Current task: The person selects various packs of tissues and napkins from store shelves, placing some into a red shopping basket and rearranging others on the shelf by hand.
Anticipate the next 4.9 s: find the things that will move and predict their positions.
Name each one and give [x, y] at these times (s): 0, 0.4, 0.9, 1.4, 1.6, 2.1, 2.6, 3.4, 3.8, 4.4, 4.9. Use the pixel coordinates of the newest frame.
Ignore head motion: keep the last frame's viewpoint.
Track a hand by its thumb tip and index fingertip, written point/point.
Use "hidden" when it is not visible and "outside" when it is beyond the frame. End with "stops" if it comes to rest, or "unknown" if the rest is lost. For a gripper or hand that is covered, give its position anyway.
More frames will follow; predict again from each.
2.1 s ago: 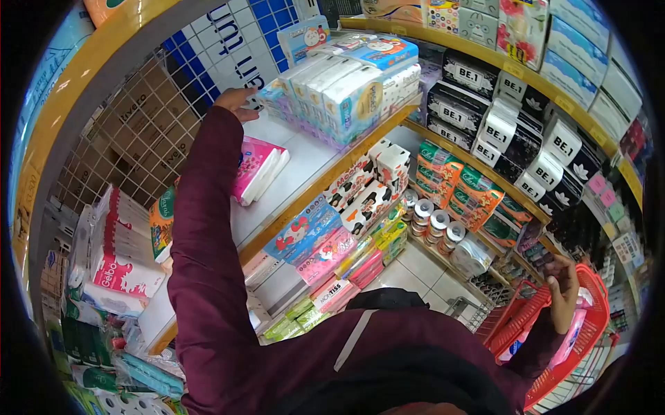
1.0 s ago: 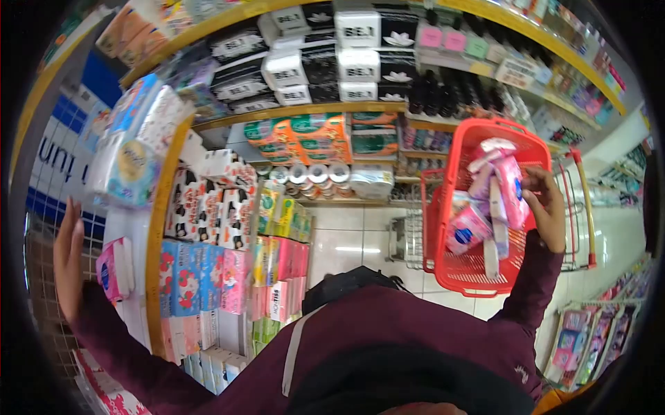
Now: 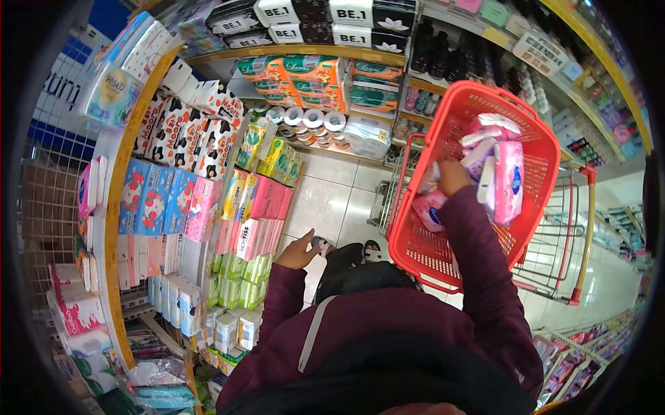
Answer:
blue and lavender Paseo tissue pack: [430, 178] [432, 175] [284, 155] [162, 144] [112, 99] [97, 102] [90, 103] [87, 126] stops
left hand: [322, 247]/[311, 230] [342, 224]/[337, 186] [283, 179]/[276, 151] [157, 174]/[145, 152] [96, 213]/[79, 208] unknown
right hand: [440, 178]/[440, 164] [445, 166]/[442, 132] [291, 131]/[289, 104] [174, 135]/[170, 114] [109, 91]/[112, 66] unknown

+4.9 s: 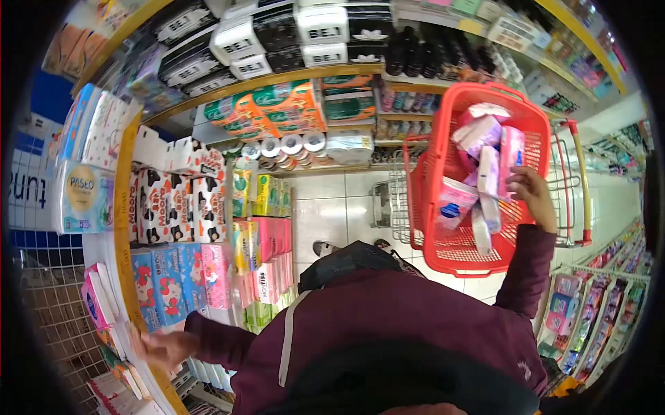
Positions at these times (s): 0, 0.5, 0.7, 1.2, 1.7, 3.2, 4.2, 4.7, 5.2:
blue and lavender Paseo tissue pack: [481, 230] [480, 227] [500, 230] [461, 232] [370, 199] hidden [53, 216] [50, 225] [50, 225]
left hand: [141, 337]/[134, 328] [445, 250]/[453, 238] [474, 260]/[476, 243] [461, 246]/[454, 219] [376, 249]/[336, 216] unknown
right hand: [515, 186]/[513, 171] [480, 242]/[492, 224] [505, 247]/[514, 231] [495, 243]/[498, 226] [389, 225]/[383, 185] unknown

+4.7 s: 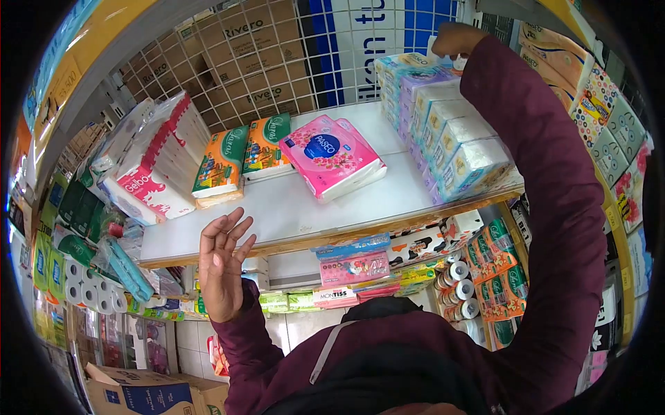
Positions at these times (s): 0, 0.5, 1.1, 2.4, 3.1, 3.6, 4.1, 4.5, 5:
blue and lavender Paseo tissue pack: outside outside outside outside outside hidden [515, 284] [506, 94] [469, 106]
left hand: [214, 256]/[223, 214] [287, 291]/[295, 253] [412, 325]/[425, 307] outside outside outside [502, 298]/[509, 229] [465, 94]/[423, 63] [454, 88]/[444, 91]
right hand: [440, 53]/[445, 54] [562, 165]/[559, 138] unknown

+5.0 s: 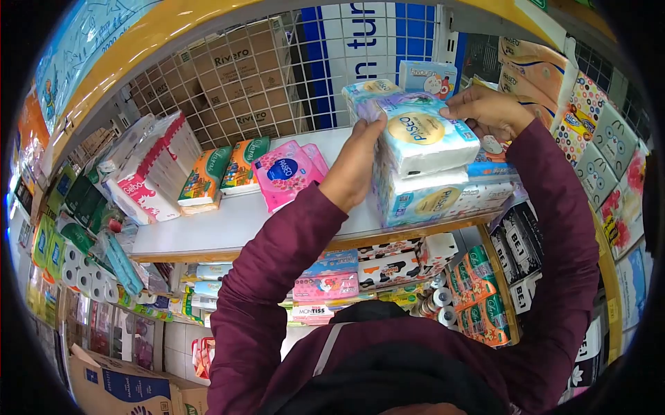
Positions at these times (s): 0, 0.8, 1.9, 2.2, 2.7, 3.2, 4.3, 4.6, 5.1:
blue and lavender Paseo tissue pack: [418, 130] [422, 104] [401, 117] [423, 126] [432, 105] [389, 86] stops
blue cartoon tissue pack: [427, 80] [427, 80] [427, 80] [427, 80] [427, 80] hidden [428, 81] [429, 81] [440, 77]
left hand: [381, 113]/[387, 116] [385, 90]/[382, 80] [364, 88]/[361, 83] [372, 80]/[351, 80] [357, 81]/[373, 87] [354, 82]/[378, 86] [337, 77]/[360, 81] [322, 62]/[328, 69] [281, 130]/[297, 114]
right hand: [441, 113]/[442, 119] [445, 81]/[444, 70] [438, 123]/[447, 104] [445, 118]/[435, 99] [456, 92]/[444, 75] [405, 73]/[400, 67] [434, 70]/[428, 59] [456, 77]/[444, 55] [458, 68]/[455, 63]

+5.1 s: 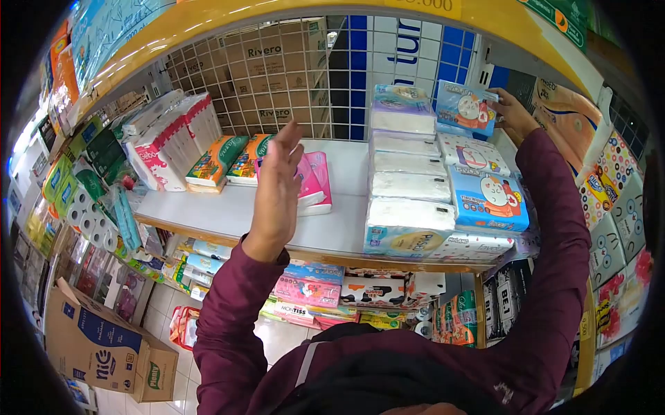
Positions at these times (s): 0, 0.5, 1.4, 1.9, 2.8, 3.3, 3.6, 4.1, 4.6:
blue cartoon tissue pack: [467, 109] [460, 125] [462, 137] stops
stack of two pink Paseo tissue packs: [310, 183] [310, 183] [310, 183] [310, 183] [282, 192] [320, 181] [341, 186] [340, 181] [332, 162]
left hand: [265, 141]/[294, 124] [333, 172]/[346, 160] [229, 321]/[226, 202] [162, 305]/[185, 243] [262, 188]/[259, 165] [324, 176]/[315, 164] [340, 163]/[338, 163] [338, 147]/[341, 147] [343, 147]/[351, 139]
right hand: [486, 103]/[484, 97] [479, 116]/[475, 129] [359, 355]/[369, 349] [239, 362]/[242, 370] outside unknown

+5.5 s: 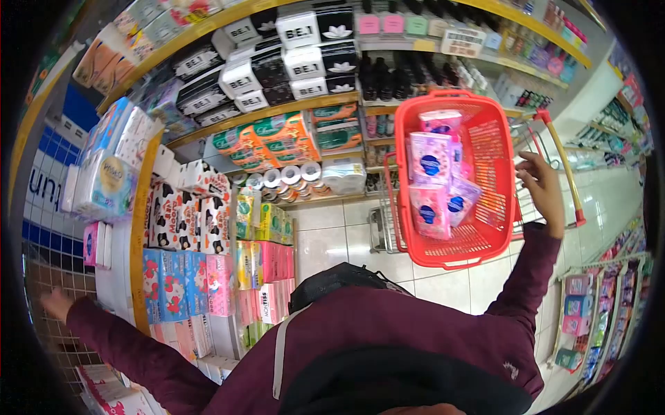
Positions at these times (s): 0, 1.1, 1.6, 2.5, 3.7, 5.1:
light pink floral Paseo tissue pack: [429, 212] [443, 212] [377, 259] [412, 239] [344, 239] [75, 260]
bright pink Paseo tissue pack: [441, 123] [441, 123] [441, 123] [456, 121] [351, 231] [70, 248]
left hand: [55, 290]/[47, 288] [386, 276]/[366, 249] [382, 278]/[370, 259] [414, 253]/[402, 231] [323, 258]/[337, 236] [66, 266]/[67, 261]
right hand: [519, 174]/[518, 155] [463, 223]/[455, 213] [461, 158]/[464, 146] [472, 144]/[473, 123] [386, 227]/[376, 211] [67, 246]/[68, 233]

